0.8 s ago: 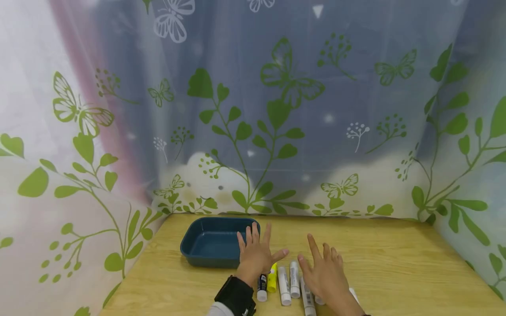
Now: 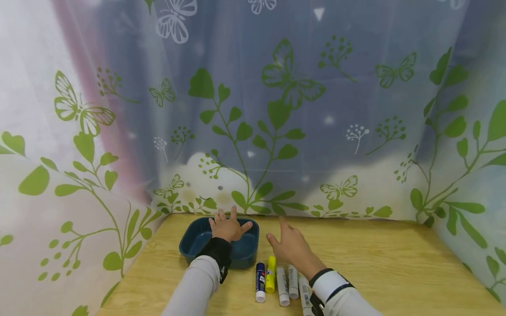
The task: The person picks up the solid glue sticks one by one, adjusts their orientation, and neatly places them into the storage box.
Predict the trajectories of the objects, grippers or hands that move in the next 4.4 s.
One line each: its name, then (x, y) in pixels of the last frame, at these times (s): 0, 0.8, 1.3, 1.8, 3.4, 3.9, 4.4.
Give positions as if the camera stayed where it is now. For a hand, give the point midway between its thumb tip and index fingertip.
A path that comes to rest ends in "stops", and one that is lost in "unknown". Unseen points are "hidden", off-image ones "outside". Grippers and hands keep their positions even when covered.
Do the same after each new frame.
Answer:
dark teal storage box: (218, 243) (221, 243) (221, 242) (222, 242) (262, 233) (280, 233) (287, 234)
left hand: (243, 212) (206, 217) (205, 230) (207, 236) (233, 228) (247, 227) (253, 227)
right hand: (274, 222) (253, 231) (250, 237) (251, 239) (293, 229) (312, 230) (321, 231)

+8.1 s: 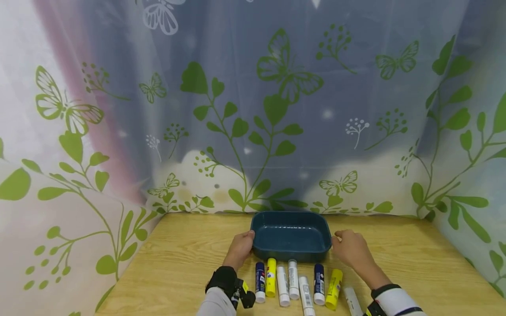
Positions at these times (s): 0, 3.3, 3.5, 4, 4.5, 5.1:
white glue stick: (353, 302) (354, 279) (353, 275) (346, 264) (339, 249) (333, 228)
right hand: (331, 232) (345, 268) (343, 265) (337, 255) (333, 242) (326, 224)

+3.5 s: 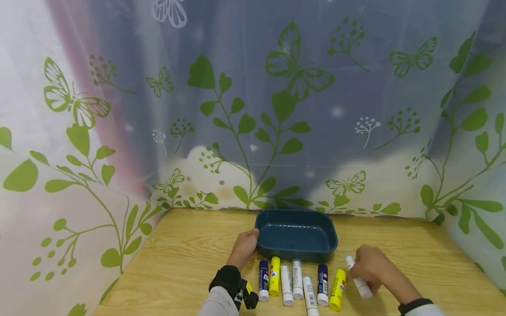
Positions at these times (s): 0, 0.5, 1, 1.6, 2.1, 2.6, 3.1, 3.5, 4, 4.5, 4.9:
white glue stick: (359, 277) (352, 266) (346, 250) (339, 229) (333, 219) (330, 218) (324, 225) (322, 234) hidden hidden hidden
right hand: (349, 266) (342, 256) (339, 243) (332, 225) (325, 214) (323, 212) (319, 219) (317, 225) (315, 228) stops

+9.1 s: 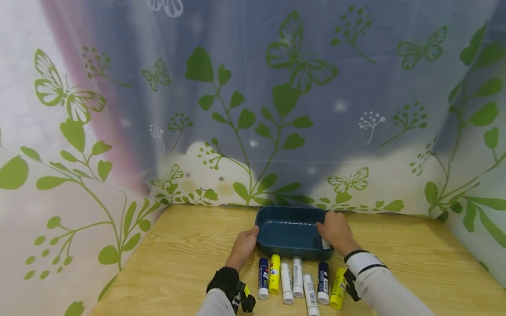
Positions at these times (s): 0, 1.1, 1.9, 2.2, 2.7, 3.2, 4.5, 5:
yellow glue stick: (338, 288) (338, 288) (338, 288) (337, 288) (336, 287) (338, 285) (342, 283) (335, 265)
right hand: (318, 225) (326, 225) (333, 257) (336, 266) (335, 271) stops

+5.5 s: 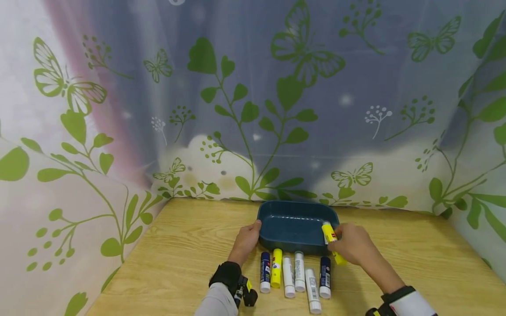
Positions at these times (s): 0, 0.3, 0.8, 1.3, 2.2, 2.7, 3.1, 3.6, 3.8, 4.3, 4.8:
yellow glue stick: (334, 243) (333, 235) (328, 223) (325, 213) (328, 213) (323, 218) (319, 224) (320, 230) stops
right hand: (329, 237) (328, 227) (323, 217) (320, 210) (323, 211) (319, 215) (315, 217) (317, 222) stops

